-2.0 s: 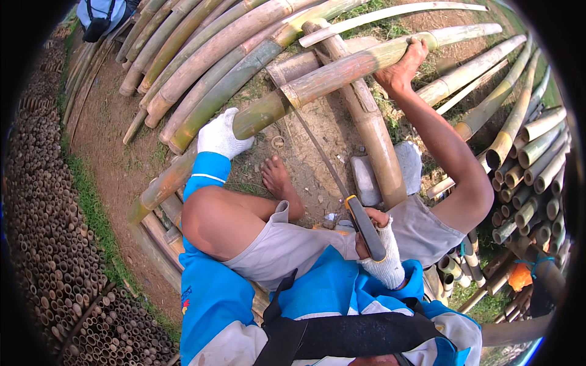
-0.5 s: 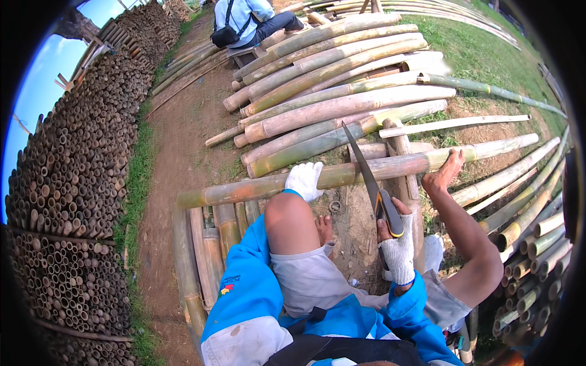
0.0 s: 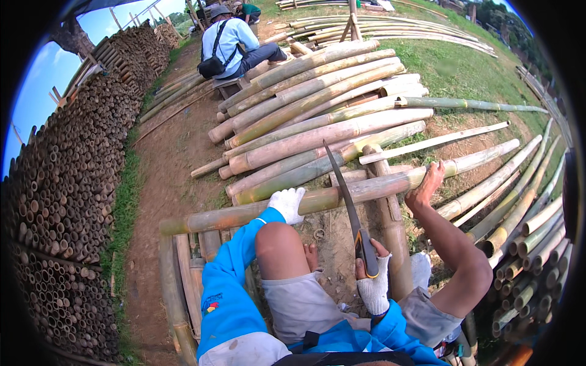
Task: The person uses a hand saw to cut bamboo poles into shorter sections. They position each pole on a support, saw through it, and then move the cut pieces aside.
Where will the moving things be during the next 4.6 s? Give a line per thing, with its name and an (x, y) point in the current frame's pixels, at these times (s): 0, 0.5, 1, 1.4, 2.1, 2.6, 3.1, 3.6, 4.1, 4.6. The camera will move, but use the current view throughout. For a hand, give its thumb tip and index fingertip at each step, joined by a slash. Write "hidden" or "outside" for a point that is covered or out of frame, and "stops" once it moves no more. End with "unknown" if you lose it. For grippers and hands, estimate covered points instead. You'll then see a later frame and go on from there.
hand saw with black and yellow handle: (353, 218) (358, 220) (362, 231) (369, 266) (369, 266) (366, 264) (352, 220) (350, 219) (357, 248) (356, 206)
long gray-green bamboo pole: (366, 190) (363, 192) (353, 194) (358, 193) (369, 190) (373, 189) (372, 188) (374, 188) (372, 189) (377, 186)
right hand: (357, 260)/(371, 240) (371, 260)/(380, 241) (376, 277)/(384, 258) (383, 309)/(393, 293) (379, 309)/(387, 291) (372, 303)/(380, 284) (359, 269)/(364, 250) (353, 255)/(361, 235) (362, 294)/(371, 277) (352, 252)/(364, 226)

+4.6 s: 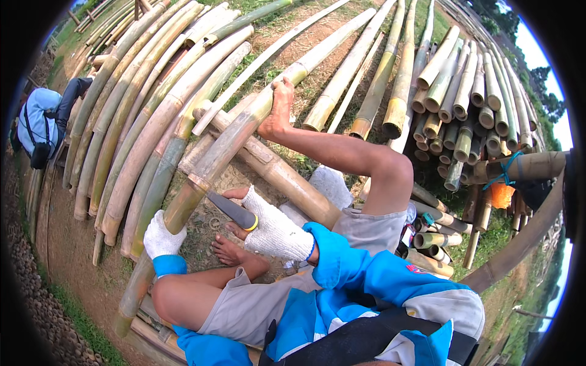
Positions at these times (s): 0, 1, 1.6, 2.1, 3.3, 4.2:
hand saw with black and yellow handle: (211, 195) (204, 189) (218, 207) (257, 234) (212, 198) (277, 241)
long gray-green bamboo pole: (229, 142) (243, 126) (234, 138) (233, 136) (224, 150) (224, 149)
right hand: (243, 241)/(235, 208) (221, 226)/(213, 193) (248, 246)/(232, 212) (277, 264)/(265, 235) (247, 226)/(240, 203) (310, 271)/(303, 251)

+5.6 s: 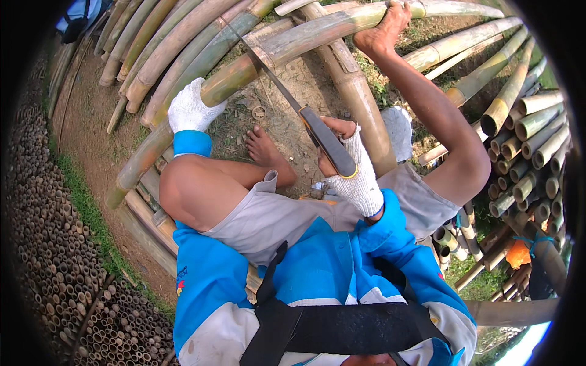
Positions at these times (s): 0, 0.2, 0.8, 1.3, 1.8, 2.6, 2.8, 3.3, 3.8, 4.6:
hand saw with black and yellow handle: (293, 102) (296, 98) (304, 117) (318, 121) (281, 82) (300, 113) (321, 142) (324, 148) (326, 144) (297, 101)
left hand: (222, 99)/(202, 83) (225, 102)/(205, 82) (218, 112)/(202, 87) (222, 112)/(204, 94) (223, 110)/(205, 95) (224, 111)/(205, 96) (223, 112)/(204, 96) (225, 111)/(205, 99) (226, 109)/(206, 96) (221, 107)/(205, 96)
right hand: (319, 153)/(322, 120) (323, 162)/(327, 122) (331, 182)/(342, 146) (344, 173)/(346, 139) (310, 129)/(309, 93) (324, 172)/(325, 133) (333, 182)/(337, 147) (344, 210)/(352, 182) (340, 194)/(346, 164) (323, 154)/(326, 125)

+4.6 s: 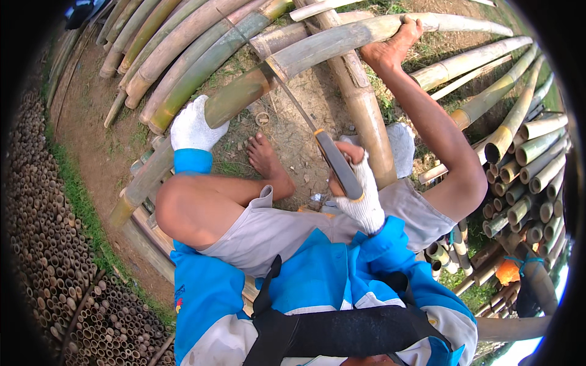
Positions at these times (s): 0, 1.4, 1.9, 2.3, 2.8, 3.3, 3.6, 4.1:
hand saw with black and yellow handle: (308, 121) (301, 114) (277, 74) (323, 149) (339, 183) (332, 173) (277, 85) (329, 163)
right hand: (329, 177)/(337, 150) (317, 166)/(320, 133) (300, 126)/(301, 96) (339, 192)/(346, 166) (353, 226)/(359, 206) (352, 217)/(357, 198) (308, 130)/(307, 106) (347, 207)/(352, 183)

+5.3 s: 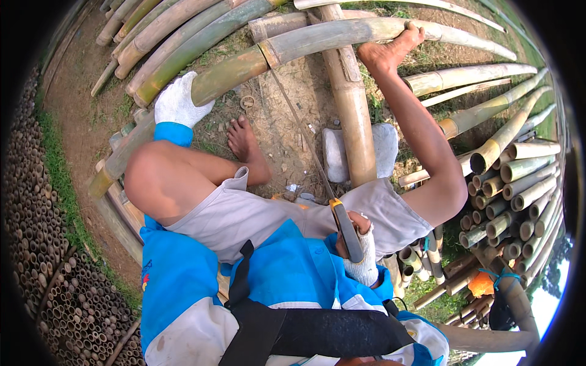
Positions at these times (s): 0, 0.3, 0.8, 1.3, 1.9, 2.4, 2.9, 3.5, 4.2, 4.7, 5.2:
hand saw with black and yellow handle: (322, 176) (280, 85) (282, 102) (264, 98) (265, 109) stops
long gray-green bamboo pole: (311, 39) (312, 38) (318, 37) (503, 113) stops
short green-brown bamboo section: hidden hidden hidden (188, 110) (280, 125) (401, 181) (484, 220) (469, 323) (401, 274) (385, 267) (374, 277)
left hand: (211, 97)/(198, 79) (211, 97)/(197, 81) (210, 100)/(194, 79) (195, 116)/(176, 93) (247, 138)/(255, 94) (334, 164)/(349, 106) (268, 116)/(326, 37) unknown
right hand: (338, 234)/(346, 212) (292, 139)/(298, 109) (293, 157)/(301, 126) (285, 168)/(281, 138) (227, 157)/(237, 134) (257, 129)/(261, 104) (426, 158)/(404, 114) (465, 282)/(467, 244) (392, 278)/(392, 266) (388, 265)/(381, 258) (358, 244)/(363, 254)

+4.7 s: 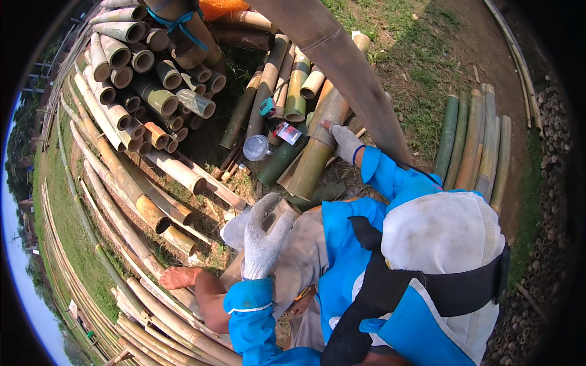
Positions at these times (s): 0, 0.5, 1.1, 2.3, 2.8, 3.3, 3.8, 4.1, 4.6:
long gray-green bamboo pole: (128, 240) (128, 240) (155, 258) (217, 297) (235, 314) (268, 342) (355, 348) (391, 361) (421, 332)
short green-brown bamboo section: (325, 128) (347, 120) (353, 99) hidden hidden hidden hidden hidden hidden
left hand: (289, 216)/(274, 199) (176, 303)/(157, 294) (231, 312)/(212, 321) (358, 364)/outside (268, 342)/(248, 348) (289, 351)/(288, 359) (381, 338)/(385, 356) (434, 314)/(443, 330) (459, 268)/(469, 271)
right hand: (321, 124)/(324, 126) (331, 161)/(338, 141) (341, 159)/(340, 139) (169, 274)/(175, 275) (209, 324)/(217, 324) (233, 354)/(239, 351) outside/(278, 364) outside (289, 355)/(295, 350)

